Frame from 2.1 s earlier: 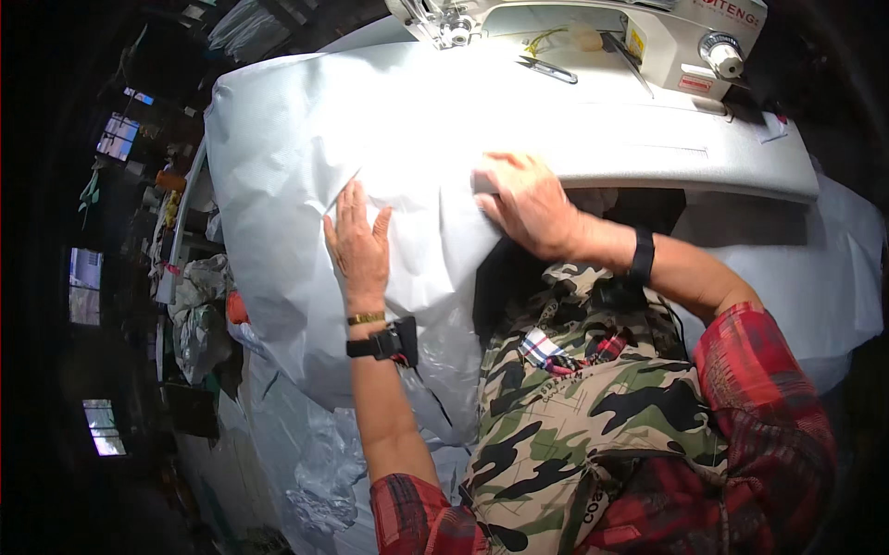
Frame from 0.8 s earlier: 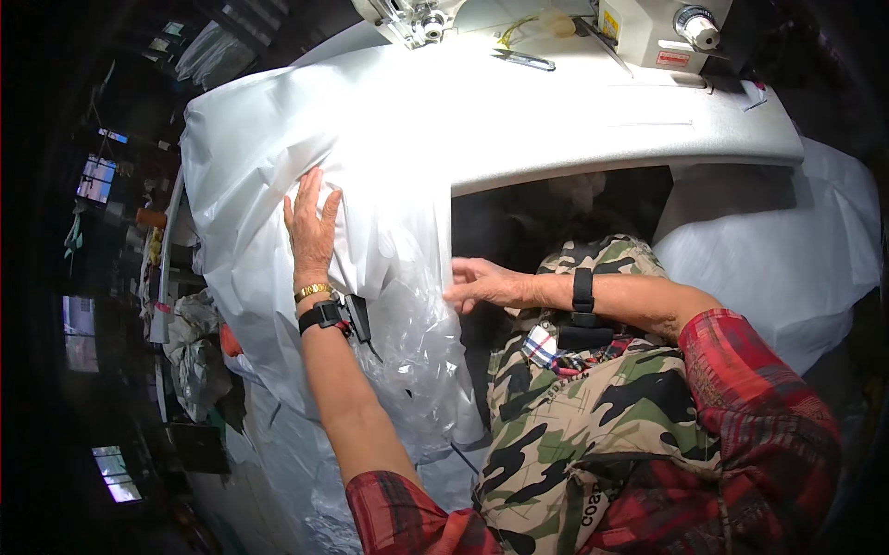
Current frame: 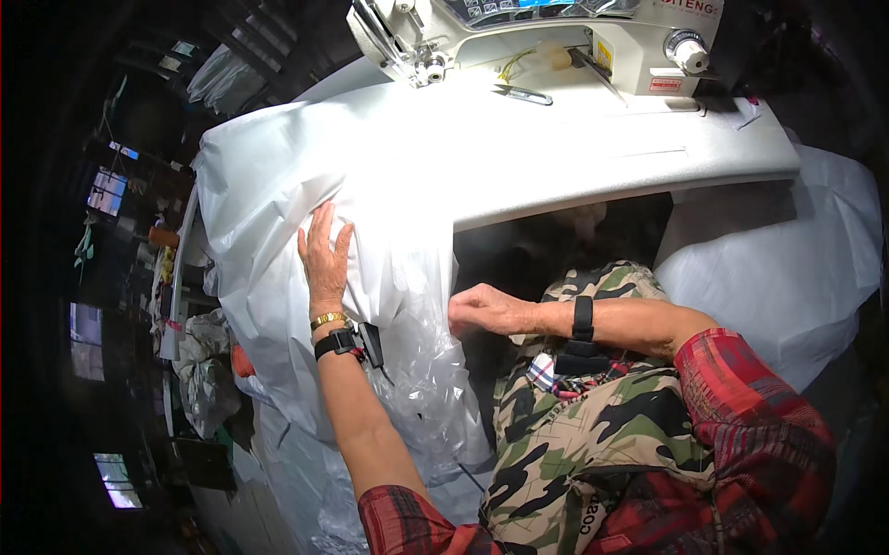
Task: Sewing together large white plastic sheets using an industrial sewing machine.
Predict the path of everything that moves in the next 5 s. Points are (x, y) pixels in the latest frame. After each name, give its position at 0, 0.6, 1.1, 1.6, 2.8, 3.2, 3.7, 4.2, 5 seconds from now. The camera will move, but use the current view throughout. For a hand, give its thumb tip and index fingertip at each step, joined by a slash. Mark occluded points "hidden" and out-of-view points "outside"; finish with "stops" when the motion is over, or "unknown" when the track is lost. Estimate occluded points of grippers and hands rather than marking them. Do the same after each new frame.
large white plastic sheet with clear liner: (340, 243) (369, 251) (373, 261) (356, 272) (360, 300) (364, 280) (362, 294) (366, 294) (369, 287)
left hand: (351, 224)/(331, 206) (350, 227)/(330, 206) (465, 319)/(464, 294) (425, 394)/(404, 378) (383, 342)/(324, 341) (295, 387)/(291, 386) (351, 353)/(331, 324) (317, 314)/(302, 281) (397, 316)/(398, 315)
right hand: (446, 312)/(451, 332) (544, 256)/(551, 289) (518, 222)/(484, 243) (502, 297)/(504, 311) (403, 320)/(374, 268) (349, 372)/(331, 332) (358, 463)/(350, 447) (425, 176)/(426, 174) (494, 385)/(510, 400)

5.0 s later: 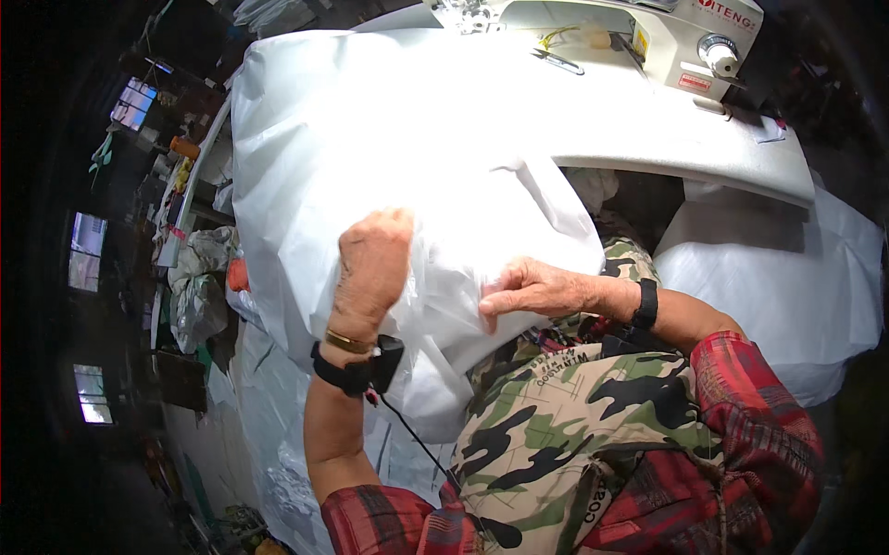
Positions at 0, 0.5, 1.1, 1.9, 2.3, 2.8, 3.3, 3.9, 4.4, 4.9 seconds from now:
large white plastic sheet with clear liner: (382, 194) (389, 212) (394, 218) (393, 221) (386, 225) (392, 214) (389, 219) (373, 218) (359, 182) (353, 199)
left hand: (401, 231)/(402, 231) (293, 139)/(285, 131) (370, 183)/(351, 184) (475, 246)/(463, 256) (484, 249)/(477, 260) (480, 256)/(488, 274) (483, 267)/(474, 272) (489, 267)/(491, 270) (384, 237)/(389, 241) (461, 297)/(459, 293)
right hand: (479, 309)/(492, 333) (486, 215)/(485, 196) (353, 441)/(295, 409) (512, 255)/(509, 259) (487, 298)/(501, 294) (480, 351)/(487, 336) (566, 236)/(582, 229) (503, 317)/(515, 308) (445, 198)/(455, 190) (439, 329)/(439, 318)

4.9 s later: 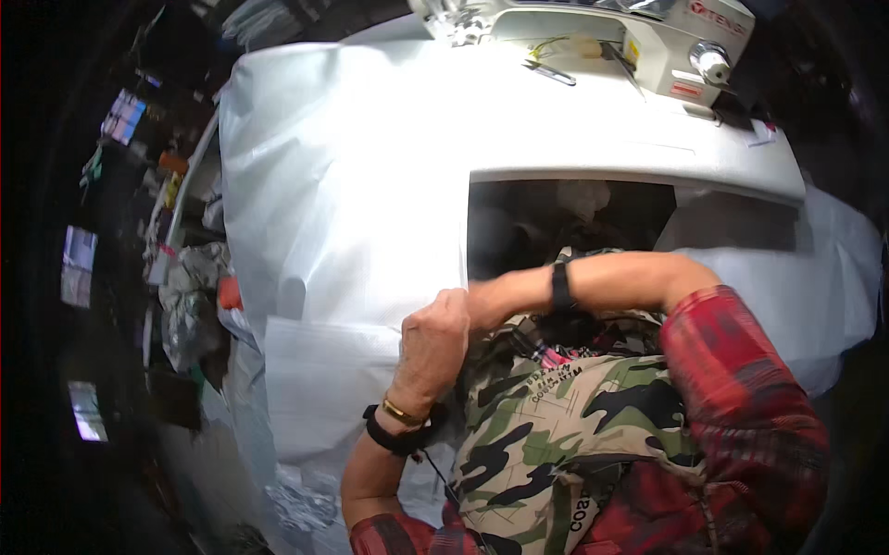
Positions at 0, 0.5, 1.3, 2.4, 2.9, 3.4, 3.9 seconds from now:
large white plastic sheet with clear liner: (347, 215) (344, 264) (342, 245) (342, 169) (328, 172) (339, 185) (344, 187)
left hand: (459, 311)/(458, 308) (453, 304)/(448, 285) (431, 296)/(427, 278) (465, 212)/(454, 224) (471, 127)/(463, 133) (470, 280)/(461, 249) (381, 291)/(362, 288)
right hand: (437, 344)/(437, 333) (461, 233)/(455, 219) (458, 166)/(462, 149) (464, 143)/(465, 105) (481, 126)/(468, 106) (493, 172)/(481, 160) (431, 247)/(440, 266)

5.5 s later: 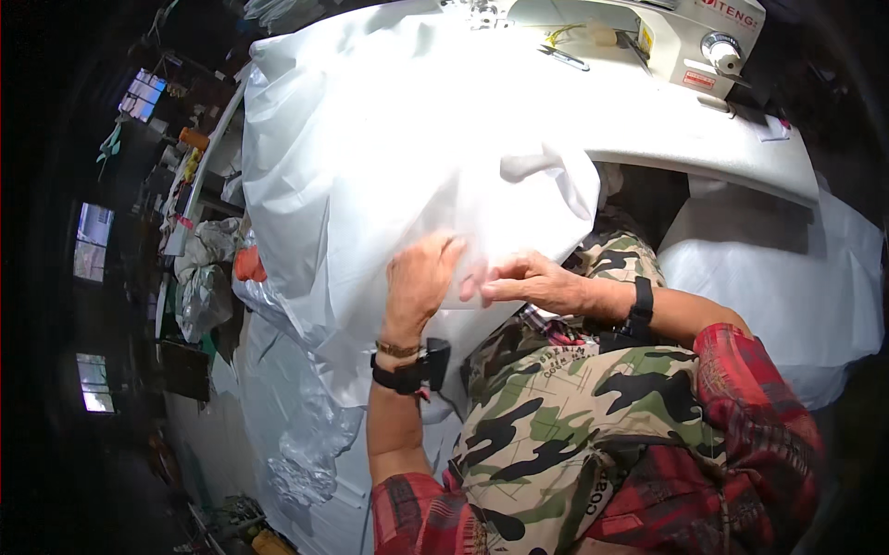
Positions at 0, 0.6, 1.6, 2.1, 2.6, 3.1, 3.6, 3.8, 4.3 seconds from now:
large white plastic sheet with clear liner: (396, 180) (382, 208) (396, 196) (408, 221) (412, 224) (400, 205) (409, 196) (419, 202) (402, 232)
left hand: (455, 245)/(452, 242) (357, 306)/(357, 307) (478, 300)/(475, 275) (475, 306)/(482, 310) (471, 298)/(472, 309) (437, 296)/(448, 312) (412, 287)/(414, 287) (400, 275)/(403, 281) (490, 302)/(490, 309)
right hand: (483, 288)/(471, 297) (493, 300)/(494, 320) (500, 323)/(503, 333) (481, 357)/(484, 352) (489, 366)/(490, 358) (582, 206)/(583, 199) (590, 180)/(548, 191) (575, 248)/(567, 258) (515, 352)/(525, 342)

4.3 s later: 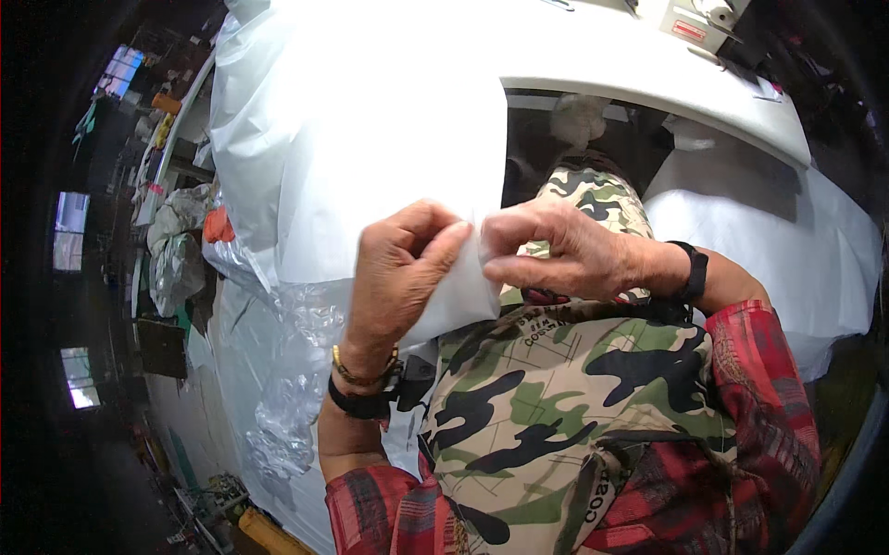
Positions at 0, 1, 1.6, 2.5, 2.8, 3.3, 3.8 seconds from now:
large white plastic sheet with clear liner: (361, 146) (345, 129) (332, 134) (334, 205) (326, 195) (320, 149) (331, 91)
left hand: (461, 228)/(461, 237) (310, 224)/(322, 212) (417, 278)/(419, 270) (425, 289)/(396, 244) (409, 282)/(391, 240) (403, 255)/(393, 225) (384, 270)/(384, 256)
right hand: (489, 281)/(501, 273) (440, 149)/(456, 113) (423, 268)/(408, 247) (439, 262)/(431, 258) (430, 236)/(421, 226) (434, 141)/(436, 127) (438, 88)/(445, 70)

